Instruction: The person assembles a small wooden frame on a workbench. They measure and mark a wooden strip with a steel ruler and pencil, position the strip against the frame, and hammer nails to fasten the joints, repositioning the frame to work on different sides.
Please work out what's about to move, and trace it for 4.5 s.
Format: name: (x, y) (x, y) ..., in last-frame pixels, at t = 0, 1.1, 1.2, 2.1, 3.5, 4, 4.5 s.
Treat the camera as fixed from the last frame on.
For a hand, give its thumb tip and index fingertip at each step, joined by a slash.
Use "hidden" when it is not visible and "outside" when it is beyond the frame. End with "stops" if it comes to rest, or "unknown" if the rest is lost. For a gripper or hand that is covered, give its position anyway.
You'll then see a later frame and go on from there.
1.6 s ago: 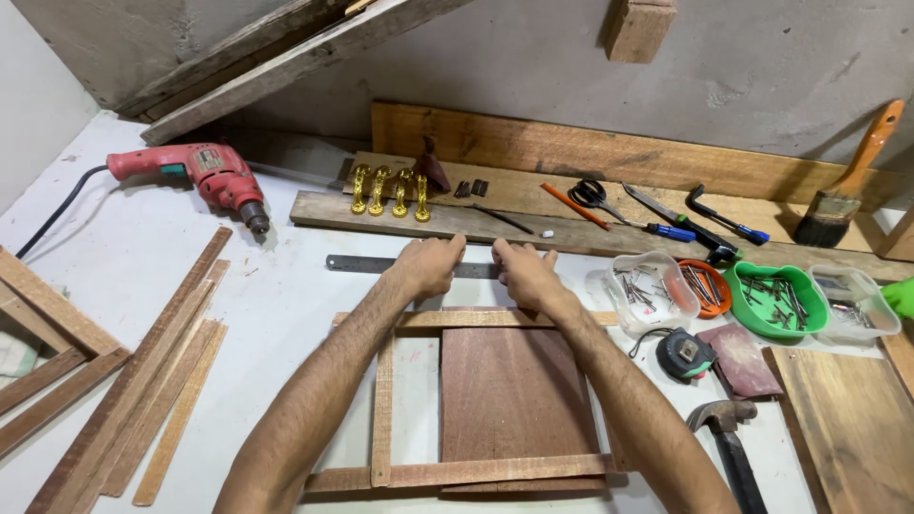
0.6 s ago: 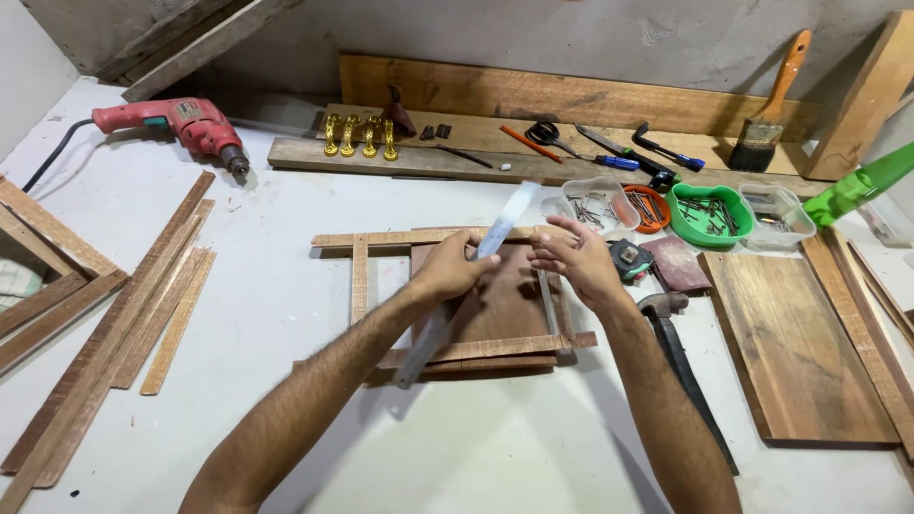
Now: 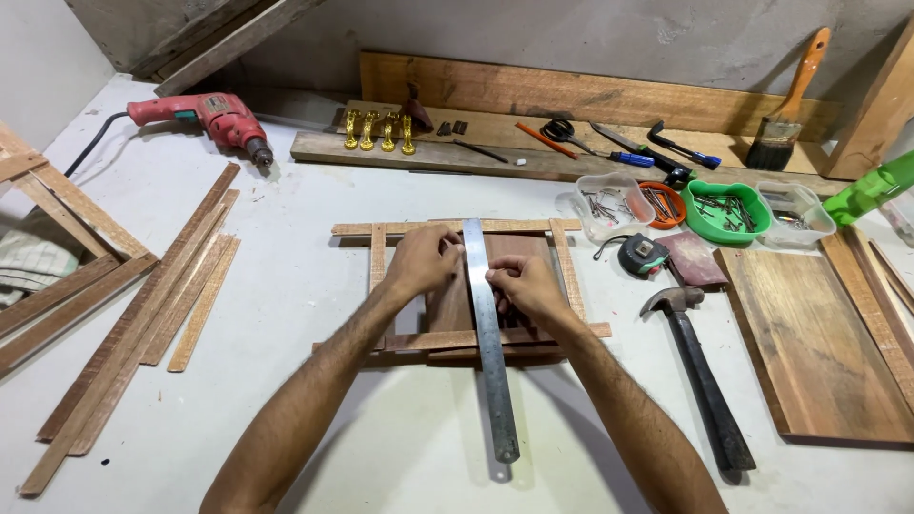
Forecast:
steel ruler: (488, 333) (535, 344) (533, 344) (533, 346) (532, 343) (518, 325) (518, 325)
left hand: (460, 252)/(457, 252) (523, 237)/(521, 231) (522, 238)/(519, 231) (520, 239)/(518, 233) (521, 230)/(522, 220) (531, 187)/(530, 180) (529, 174)/(534, 164)
right hand: (488, 275)/(485, 270) (517, 284)/(531, 280) (510, 291)/(533, 283) (511, 290)/(525, 273) (550, 262)/(543, 250) (556, 186)/(557, 183) (556, 167)/(552, 158)

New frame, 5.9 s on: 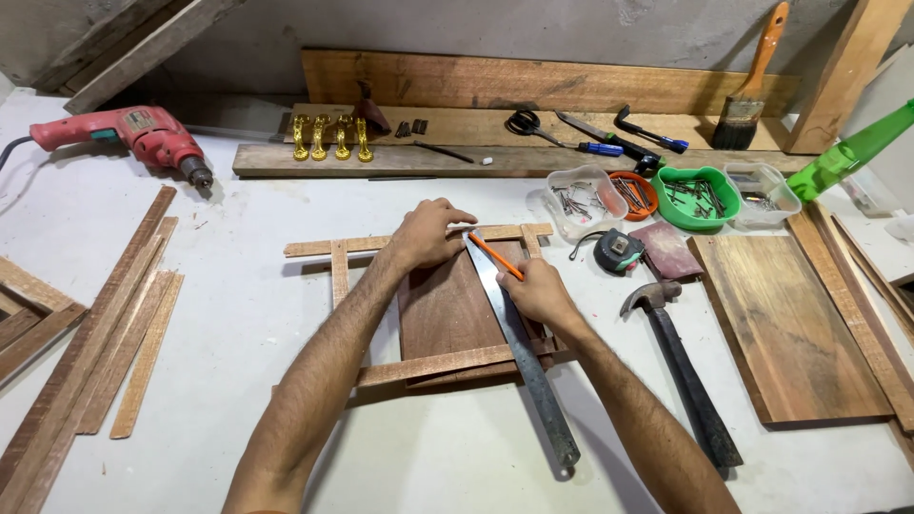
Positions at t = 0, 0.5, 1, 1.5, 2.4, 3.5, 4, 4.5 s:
steel ruler: (517, 343) (522, 324) (498, 339) (477, 349) (464, 356) stops
orange pencil: (497, 257) (497, 235) (478, 245) (512, 210) (653, 223) (548, 202) (528, 212) (522, 213)
black and teal tape measure: (617, 251) (617, 251) (617, 251) (617, 251) (651, 252) (439, 235) (425, 240) (404, 226)
left hand: (465, 246)/(471, 227) (471, 228)/(475, 200) (454, 228)/(455, 217) (456, 227)/(457, 215) (638, 281)/(646, 237) (467, 234)/(450, 239) (461, 234)/(437, 241) (435, 242)/(407, 244)
right hand: (500, 276)/(511, 284) (501, 261)/(500, 276) (481, 266)/(486, 272) (505, 242)/(506, 253) (653, 259)/(650, 244) (534, 230)/(539, 236) (522, 238)/(530, 243) (518, 241)/(526, 243)

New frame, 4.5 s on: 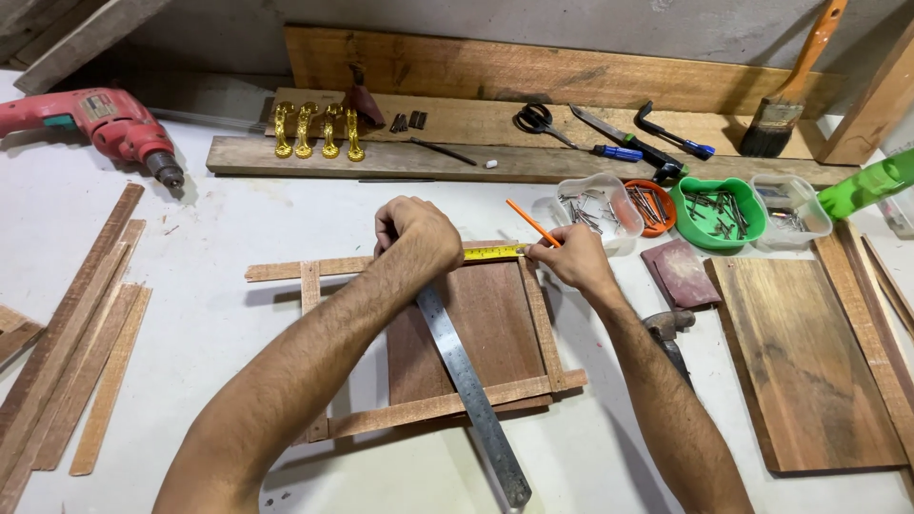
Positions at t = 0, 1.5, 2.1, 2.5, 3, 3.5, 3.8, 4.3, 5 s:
orange pencil: (536, 226) (515, 204) (512, 207) (509, 204) (507, 206) (504, 200) (496, 192) (492, 186) (517, 257)
black and teal tape measure: (400, 243) (405, 246) (401, 244) (399, 243) (398, 243) (396, 242) (395, 242) (395, 241) (356, 232)
left hand: (436, 255)/(404, 256) (414, 265)/(396, 256) (414, 262)/(397, 256) (421, 258)/(397, 253) (424, 255)/(399, 252) (417, 257)/(398, 250) (416, 257)/(398, 249) (421, 255)/(397, 249) (439, 230)/(416, 232)
right hand: (529, 253)/(537, 255) (476, 232)/(475, 235) (471, 235)/(472, 238) (469, 235)/(470, 239) (468, 234)/(469, 237) (465, 233)/(467, 236) (464, 223)/(467, 231) (461, 220)/(465, 230) (498, 249)/(496, 236)

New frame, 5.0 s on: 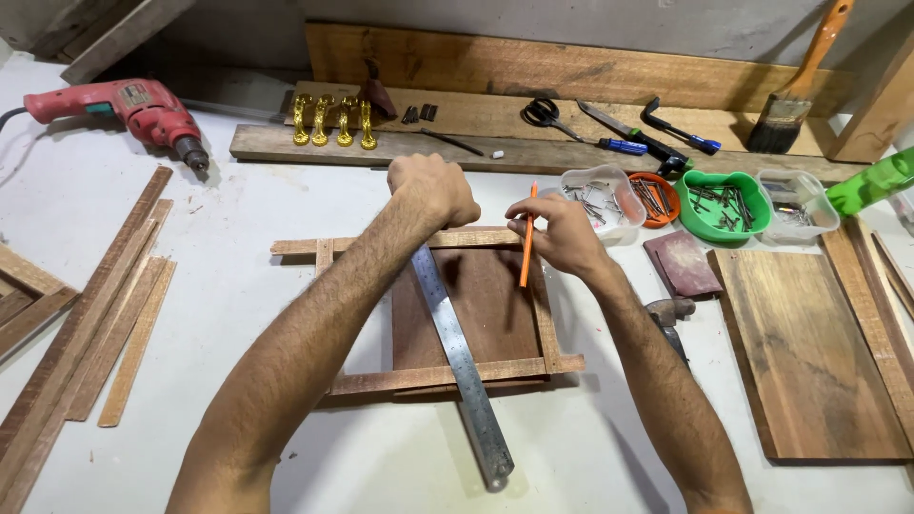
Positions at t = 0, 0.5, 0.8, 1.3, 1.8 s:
orange pencil: (528, 237) (495, 282) (473, 288) (526, 265) (522, 265)
black and teal tape measure: (378, 207) (354, 202) (348, 210) (334, 209) (334, 209)
left hand: (455, 209)/(433, 212) (380, 206)/(357, 184) (374, 214)/(356, 187) (463, 264)/(446, 217) (477, 281)/(467, 216)
right hand: (510, 229)/(509, 216) (478, 269)/(482, 266) (451, 285)/(464, 275) (508, 262)/(516, 244) (505, 262)/(515, 240)

